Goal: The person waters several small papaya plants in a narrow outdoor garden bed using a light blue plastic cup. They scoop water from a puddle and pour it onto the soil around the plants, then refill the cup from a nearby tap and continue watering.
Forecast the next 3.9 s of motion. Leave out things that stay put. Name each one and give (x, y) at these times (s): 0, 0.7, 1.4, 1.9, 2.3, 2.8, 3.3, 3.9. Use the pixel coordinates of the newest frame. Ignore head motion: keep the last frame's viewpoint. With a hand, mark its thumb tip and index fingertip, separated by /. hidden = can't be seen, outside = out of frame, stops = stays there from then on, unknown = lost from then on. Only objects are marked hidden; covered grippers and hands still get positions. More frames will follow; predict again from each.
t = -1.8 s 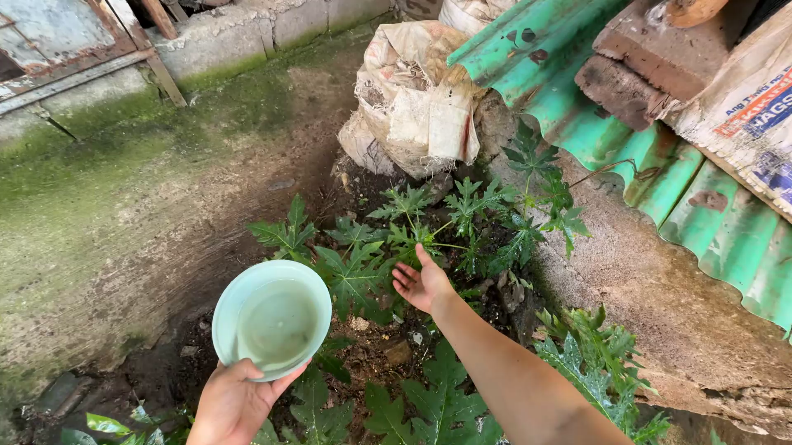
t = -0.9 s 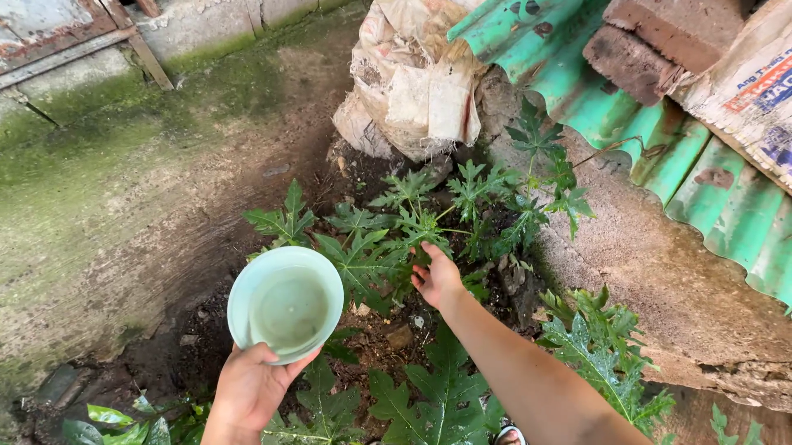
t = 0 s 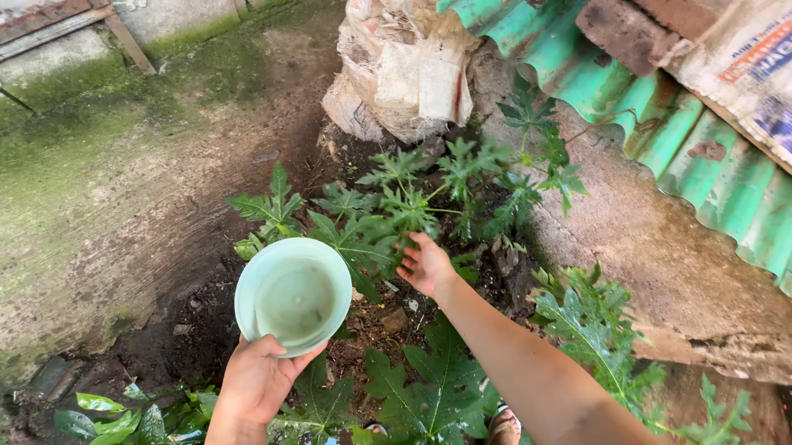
light blue plastic cup: (293, 297) (417, 294) (463, 335) (491, 405) (485, 427) (472, 425) (465, 421) (466, 419)
left hand: (287, 349)/(285, 301) (402, 359)/(407, 288) (452, 412)/(427, 337) outside/(452, 401) outside/(447, 425) outside/(431, 425) outside/(431, 422) outside/(432, 420)
right hand: (412, 236)/(404, 232) (489, 275)/(484, 258) (583, 337)/(575, 318) (593, 364)/(587, 347) (547, 369)/(545, 348) (529, 383)/(518, 374) (546, 380)/(538, 389) (541, 383)/(536, 386)

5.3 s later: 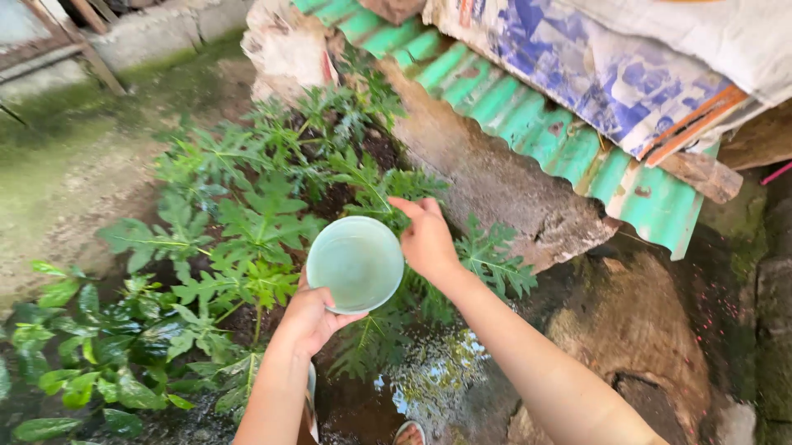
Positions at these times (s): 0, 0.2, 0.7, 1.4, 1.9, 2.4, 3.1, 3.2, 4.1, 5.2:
light blue plastic cup: (355, 265) (359, 238) (331, 202) (292, 147) (315, 153) (253, 154) (120, 131) (128, 126) (222, 134) (305, 95)
left hand: (337, 303)/(315, 262) (340, 277)/(323, 233) (307, 241)/(295, 210) (266, 185)/(258, 155) (290, 186)/(282, 149) (230, 185)/(223, 154) (92, 176)/(83, 147) (102, 168)/(95, 139) (195, 172)/(188, 134) (272, 120)/(272, 85)
right hand: (411, 229)/(392, 202) (346, 234)/(335, 227) (345, 151)/(353, 152) (417, 124)/(406, 72) (311, 147)/(305, 139) (244, 118)/(262, 125) (233, 119)/(230, 118) (229, 108)/(231, 111) (281, 26)/(281, 23) (285, 126)/(282, 129)

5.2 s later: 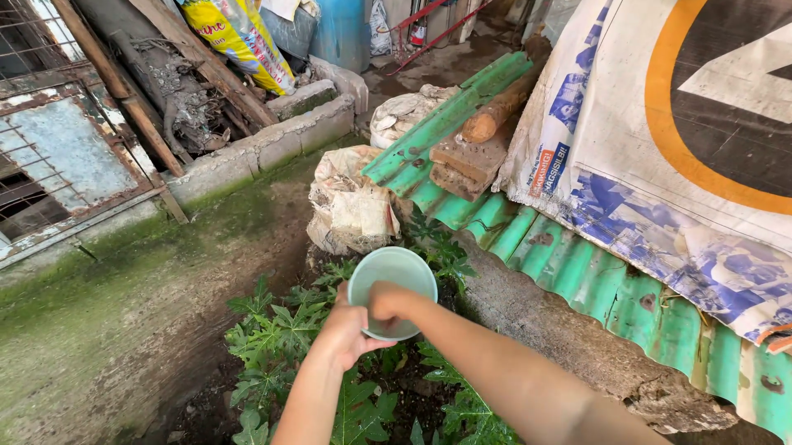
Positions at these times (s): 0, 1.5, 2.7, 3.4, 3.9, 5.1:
light blue plastic cup: (392, 293) (301, 325) (237, 393) (133, 438) (175, 422) (203, 386)
left hand: (365, 328)/(355, 280) (283, 368)/(276, 326) outside/(205, 390) outside outside/(144, 434) outside/(163, 408)
right hand: (362, 311)/(360, 315) (272, 331)/(274, 325) (211, 419)/(210, 417) (222, 300)/(226, 296) (197, 373)/(174, 373) (298, 280)/(289, 273)

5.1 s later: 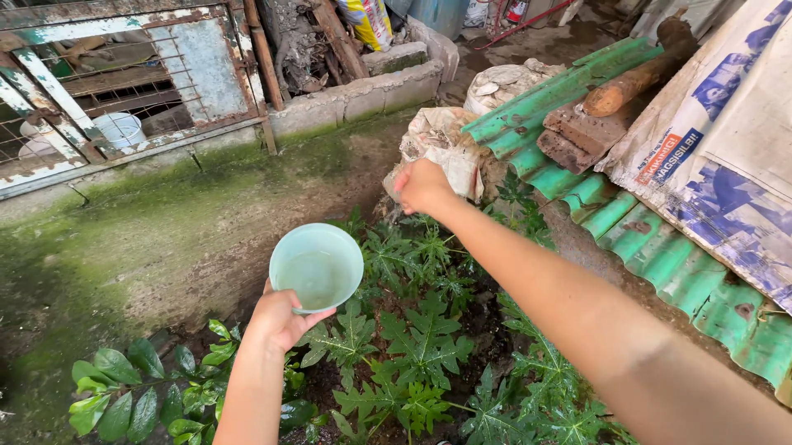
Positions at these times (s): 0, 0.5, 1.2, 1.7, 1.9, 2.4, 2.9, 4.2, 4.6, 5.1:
light blue plastic cup: (316, 268) (365, 284) (290, 279) (292, 281) (322, 283) (347, 306) (322, 326) outside (268, 437) (168, 383)
left hand: (298, 308)/(281, 279) (345, 316)/(332, 277) (275, 322)/(257, 289) (276, 323)/(256, 289) (304, 322)/(288, 279) (324, 348)/(312, 302) (303, 374)/(279, 332) outside/(327, 435) outside/(230, 443) outside/(122, 397)
right hand: (403, 200)/(395, 193) (352, 280)/(355, 279) (362, 205)/(357, 201) (357, 229)/(341, 214) (327, 273)/(320, 272) (340, 291)/(350, 288) (436, 289)/(437, 282) (353, 438)/(360, 432) (325, 338)/(327, 327) (301, 356)/(284, 324)

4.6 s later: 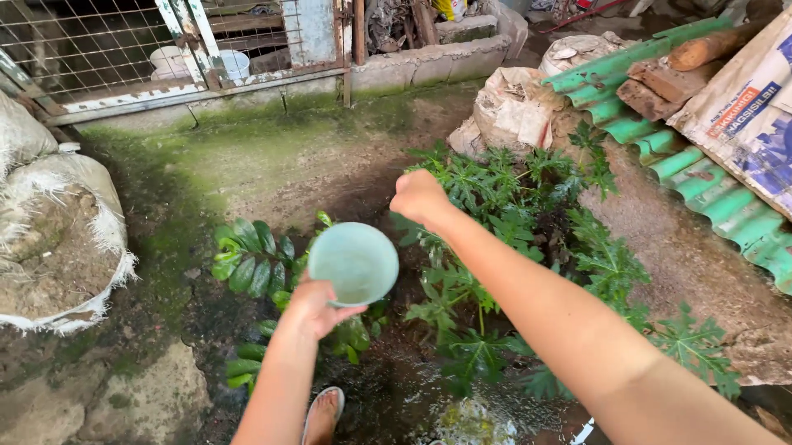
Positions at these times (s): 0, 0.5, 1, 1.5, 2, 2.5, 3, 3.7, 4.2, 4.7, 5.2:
light blue plastic cup: (353, 263) (284, 218) (343, 227) (311, 214) (270, 210) (291, 215) (286, 245) (137, 283) (157, 297) (152, 307) (59, 329)
left hand: (335, 300)/(323, 267) (259, 251)/(249, 225) (310, 248)/(319, 208) (285, 245)/(286, 214) (243, 237)/(240, 212) (263, 239)/(265, 210) (258, 276)/(267, 236) (111, 326)/(106, 281) (128, 338)/(128, 293) (129, 352)/(126, 312) (37, 381)/(21, 333)
right hand: (398, 207)/(399, 202) (383, 211)/(370, 191) (329, 249)/(329, 242) (365, 174)/(366, 170) (401, 177)/(404, 171) (310, 209)/(302, 202) (279, 238)/(295, 241) (270, 255)/(276, 244) (162, 305)/(153, 301) (143, 304)/(141, 297) (197, 236)/(187, 235)

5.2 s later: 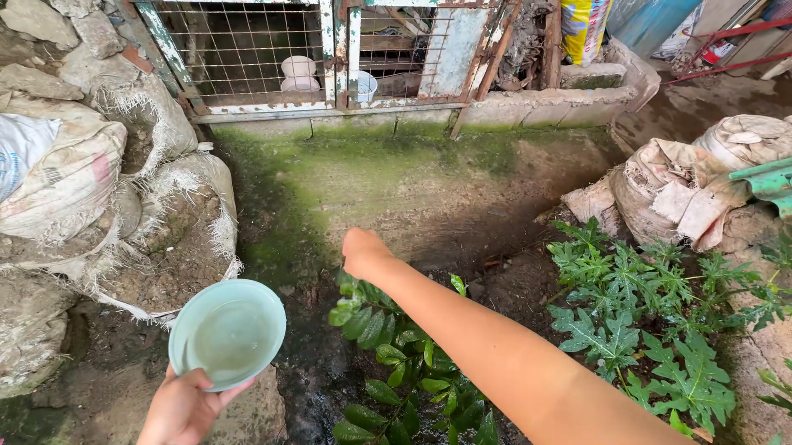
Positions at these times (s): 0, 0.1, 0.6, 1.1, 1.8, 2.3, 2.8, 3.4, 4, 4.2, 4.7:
light blue plastic cup: (228, 335) (228, 334) (281, 323) (370, 325) (369, 283) (459, 272) (556, 326) (552, 281) (669, 294) (717, 318) outside
left hand: (212, 389)/(194, 331) (213, 390)/(191, 333) (266, 369)/(250, 317) (349, 361)/(345, 313) (348, 326)/(342, 273) (437, 300)/(427, 255) (521, 340)/(511, 286) (527, 305)/(518, 260) (644, 319)/(630, 271) (689, 341)/(674, 293) (784, 392)/(733, 376)
right hand: (356, 264)/(344, 259) (360, 264)/(353, 271) (322, 296)/(314, 294) (349, 332)/(355, 343) (463, 307)/(466, 311) (465, 287)/(456, 279) (500, 325)/(501, 333) (696, 325)/(700, 337) (761, 357)/(762, 341) (789, 357)/(788, 348) outside

